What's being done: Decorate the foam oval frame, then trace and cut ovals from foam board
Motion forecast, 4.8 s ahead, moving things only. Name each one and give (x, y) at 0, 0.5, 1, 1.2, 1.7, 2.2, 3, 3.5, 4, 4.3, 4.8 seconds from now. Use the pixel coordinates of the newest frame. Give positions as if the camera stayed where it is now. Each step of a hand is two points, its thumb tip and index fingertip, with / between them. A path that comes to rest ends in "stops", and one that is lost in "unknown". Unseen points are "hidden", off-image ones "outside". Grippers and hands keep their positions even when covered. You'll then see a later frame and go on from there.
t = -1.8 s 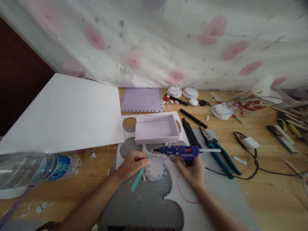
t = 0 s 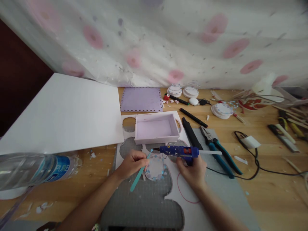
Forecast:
blue hot glue gun: (182, 152) (262, 150) (242, 149) stops
teal tweezers: (140, 173) (140, 171) (140, 170) (146, 171) (165, 177) (195, 160) (194, 157) (187, 159) (181, 159) (180, 157) (179, 155)
foam oval with blue and pink decorations: (155, 167) (155, 167) (155, 167) (155, 167) (155, 167) (158, 167) (154, 164) (155, 162) stops
left hand: (148, 161)/(143, 171) (148, 160)/(143, 170) (145, 155)/(144, 167) (150, 155)/(151, 168) (163, 156)/(154, 169) (167, 177)/(158, 157) (160, 181)/(163, 158) (160, 172)/(161, 151) (158, 174)/(160, 152) stops
right hand: (180, 155)/(182, 154) (242, 152)/(262, 151) (239, 160)/(260, 172) (223, 173)/(236, 185) (165, 167)/(165, 177) (188, 156)/(195, 160) (189, 154)/(195, 157) (184, 156)/(190, 159) (175, 157)/(182, 160) (175, 154)/(181, 157) (175, 153)/(180, 155)

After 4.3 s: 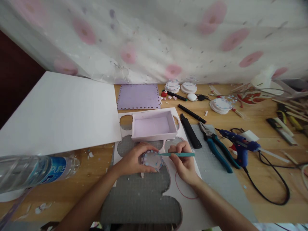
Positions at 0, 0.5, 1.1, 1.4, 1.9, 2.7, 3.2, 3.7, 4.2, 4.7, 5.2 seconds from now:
teal tweezers: (178, 155) (177, 152) (176, 152) (176, 152) (182, 147) (163, 166) (161, 165) (160, 164) (159, 166) (161, 166) (163, 171)
right hand: (173, 152)/(179, 155) (172, 151)/(178, 152) (172, 150)/(177, 152) (171, 151)/(177, 152) (177, 147)/(178, 148) (163, 172)/(159, 169) (163, 171)/(157, 174) (162, 171)/(158, 172) (163, 176)/(159, 177) (164, 176)/(163, 179) (164, 173)/(159, 174)

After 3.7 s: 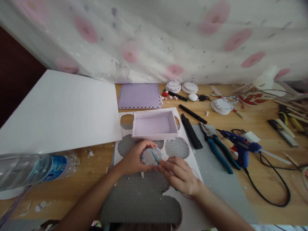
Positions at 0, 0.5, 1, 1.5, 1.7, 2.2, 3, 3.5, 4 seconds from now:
teal tweezers: (160, 164) (160, 166) (161, 166) (164, 171) (180, 160) (174, 150) (176, 152) (173, 155) (174, 151)
left hand: (157, 168)/(155, 150) (156, 170)/(153, 150) (157, 170)/(152, 150) (157, 170)/(154, 149) (157, 175)/(154, 150) (156, 179)/(159, 152) stops
right hand: (163, 171)/(159, 172) (163, 176)/(160, 177) (165, 176)/(163, 179) (165, 173)/(160, 174) (173, 159)/(175, 160) (170, 148)/(171, 151) (173, 150)/(175, 152) (168, 154)/(171, 157) (170, 149)/(173, 152)

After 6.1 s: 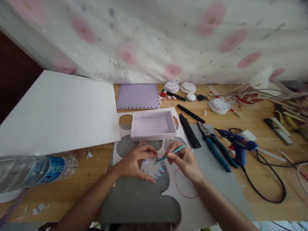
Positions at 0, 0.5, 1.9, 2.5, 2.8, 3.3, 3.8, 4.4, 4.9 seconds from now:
foam oval with blue and pink decorations: (152, 168) (152, 167) (153, 167) (153, 166) (153, 165) (153, 165) (153, 165) (154, 164) (154, 159)
left hand: (155, 186)/(160, 160) (155, 185)/(160, 159) (154, 184)/(160, 157) (155, 183)/(160, 157) (155, 181)/(160, 156) (155, 181)/(160, 157) (155, 180)/(161, 157) (153, 167)/(154, 154) (150, 158)/(151, 159)
right hand: (167, 152)/(170, 154) (167, 151)/(170, 154) (165, 149)/(169, 152) (163, 150)/(169, 155) (164, 149)/(169, 152) (169, 159)/(168, 159) (168, 157)/(168, 157) (168, 145)/(172, 150) (171, 155)/(173, 158)

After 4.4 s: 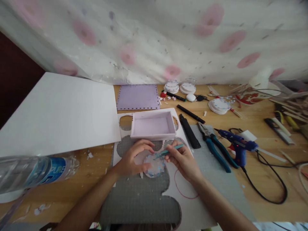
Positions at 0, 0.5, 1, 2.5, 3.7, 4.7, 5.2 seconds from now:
teal tweezers: (169, 151) (173, 157) (172, 159) (175, 152) (172, 171) (172, 170) (173, 169)
left hand: (153, 167)/(154, 154) (150, 158)/(151, 159) (150, 158)/(150, 160) (153, 160)/(152, 160) (152, 159)/(152, 162) (150, 159)/(156, 160) (159, 179)/(159, 148)
right hand: (167, 145)/(172, 150) (171, 156)/(173, 159) (169, 159)/(171, 163) (173, 149)/(176, 152) (157, 163)/(158, 168) (156, 160)/(160, 167) (157, 159)/(161, 164)

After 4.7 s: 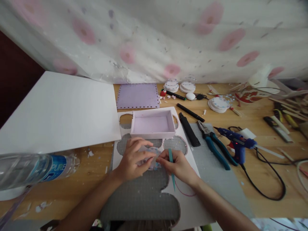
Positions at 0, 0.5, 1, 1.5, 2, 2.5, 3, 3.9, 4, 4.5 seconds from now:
teal tweezers: (172, 167) (173, 166) (176, 163) (176, 165) (176, 164) (174, 164) (192, 149) hidden hidden hidden
lilac foam box: (153, 124) (153, 124) (153, 124) (153, 124) (153, 124) (153, 124) (153, 124) (157, 98) (149, 93) (141, 90)
left hand: (150, 157)/(156, 157) (159, 176)/(159, 146) (157, 169)/(159, 148) (156, 174)/(157, 151) (160, 175)/(157, 152) (159, 176)/(158, 152) (144, 173)/(144, 147) (104, 160)/(114, 158) (98, 163)/(103, 156) (93, 143)/(94, 141)
right hand: (156, 158)/(160, 164) (157, 156)/(161, 162) (159, 156)/(163, 160) (160, 160)/(163, 163) (159, 158)/(163, 161) (158, 158)/(160, 162) (190, 133)/(181, 140) (170, 109)/(169, 111) (160, 100)/(160, 101) (149, 111)/(150, 102)

